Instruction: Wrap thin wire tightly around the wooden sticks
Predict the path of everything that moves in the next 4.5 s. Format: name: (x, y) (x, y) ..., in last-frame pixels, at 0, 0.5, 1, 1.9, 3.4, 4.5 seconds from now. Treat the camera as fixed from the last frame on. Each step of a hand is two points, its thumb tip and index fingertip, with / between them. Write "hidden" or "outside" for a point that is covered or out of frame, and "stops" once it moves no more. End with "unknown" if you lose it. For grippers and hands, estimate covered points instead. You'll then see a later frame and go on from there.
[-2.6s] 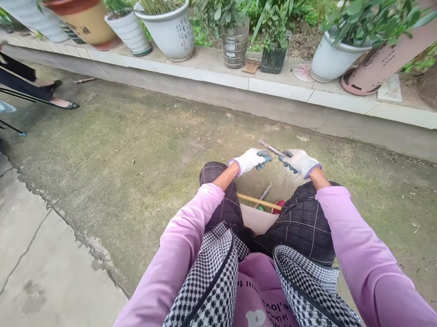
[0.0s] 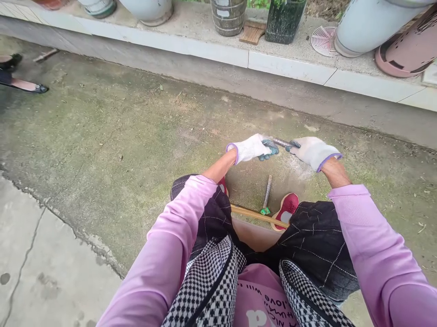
thick wooden stick wound with wire: (284, 144) (278, 154) (283, 136) (275, 159) (275, 159) (275, 154)
left hand: (277, 153)/(278, 149) (270, 152)/(273, 149) (276, 150)/(277, 145) (265, 150)/(268, 152) (263, 148)/(264, 149) (263, 147)/(265, 147)
right hand: (286, 151)/(293, 154) (281, 163)/(283, 165) (287, 144)/(293, 148) (278, 166)/(288, 168) (281, 167)/(281, 168) (280, 165)/(281, 165)

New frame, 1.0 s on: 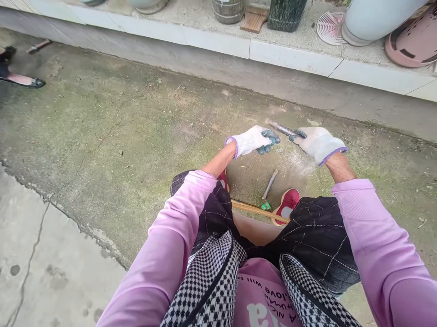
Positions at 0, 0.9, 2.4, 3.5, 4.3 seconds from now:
thick wooden stick wound with wire: (285, 131) (276, 155) (276, 154) (276, 149) (279, 132)
left hand: (277, 145)/(278, 140) (266, 145)/(269, 147) (265, 143)/(265, 145) (265, 142)/(267, 142) (275, 142)/(274, 142)
right hand: (289, 139)/(295, 143) (280, 162)/(290, 163) (283, 163)/(282, 164) (282, 160)/(283, 161) (278, 141)/(285, 144)

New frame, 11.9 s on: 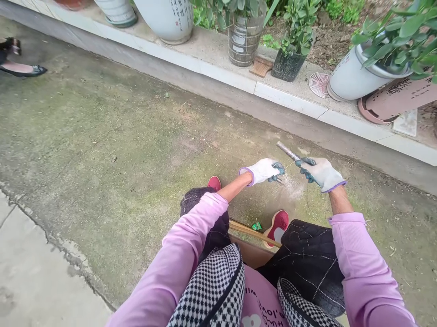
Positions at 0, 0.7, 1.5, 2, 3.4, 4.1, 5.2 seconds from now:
thick wooden stick wound with wire: (294, 157) (274, 187) (291, 171) (291, 170) (301, 149) (296, 153) hidden
left hand: (280, 174)/(283, 175) (274, 177)/(271, 179) (280, 171)/(284, 173) (279, 171)/(278, 174) (280, 173)/(285, 173) (283, 148)/(287, 147) (251, 127)/(258, 123)
right hand: (292, 163)/(297, 167) (283, 193)/(290, 193) (297, 181)/(295, 181) (285, 175)/(290, 178) (298, 156)/(297, 159) (289, 163)/(285, 160) unknown

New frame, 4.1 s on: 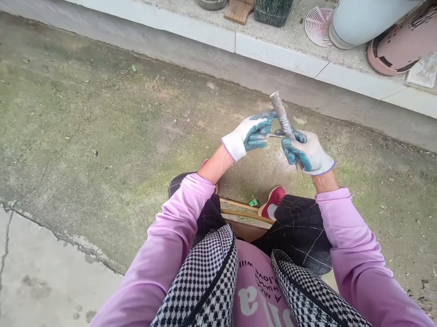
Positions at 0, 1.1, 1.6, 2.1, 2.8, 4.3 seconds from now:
thick wooden stick wound with wire: (286, 127) hidden hidden hidden (260, 138) (287, 125)
left hand: (271, 122)/(276, 120) (230, 98)/(238, 93) unknown

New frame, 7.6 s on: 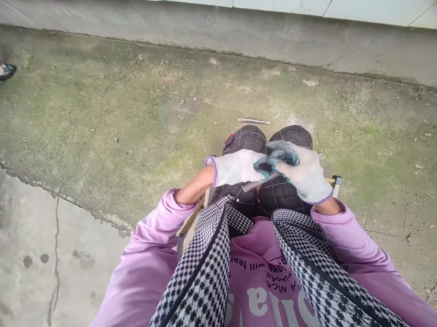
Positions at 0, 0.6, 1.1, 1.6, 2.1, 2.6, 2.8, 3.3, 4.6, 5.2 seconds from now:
thick wooden stick wound with wire: (270, 177) (286, 175) (288, 176) (289, 177) (290, 177) (291, 176) (289, 174) (272, 171) (269, 163) (269, 161)
left hand: (266, 168)/(262, 166) (267, 168)/(259, 172) (259, 164)/(263, 163) (257, 163)/(261, 163) (265, 171)/(264, 173) (262, 169)/(258, 174) (259, 165)/(259, 170) (262, 157)/(263, 166) (261, 158)/(265, 157) (265, 167)/(268, 153)
right hand: (274, 163)/(265, 149) (271, 168)/(264, 165) (270, 165)/(268, 154) (266, 168)/(270, 158) (269, 168)/(269, 162) (267, 171)/(263, 163) (266, 172)/(262, 167) (270, 169)/(271, 171) (273, 158)/(274, 152) (266, 161)/(264, 160)

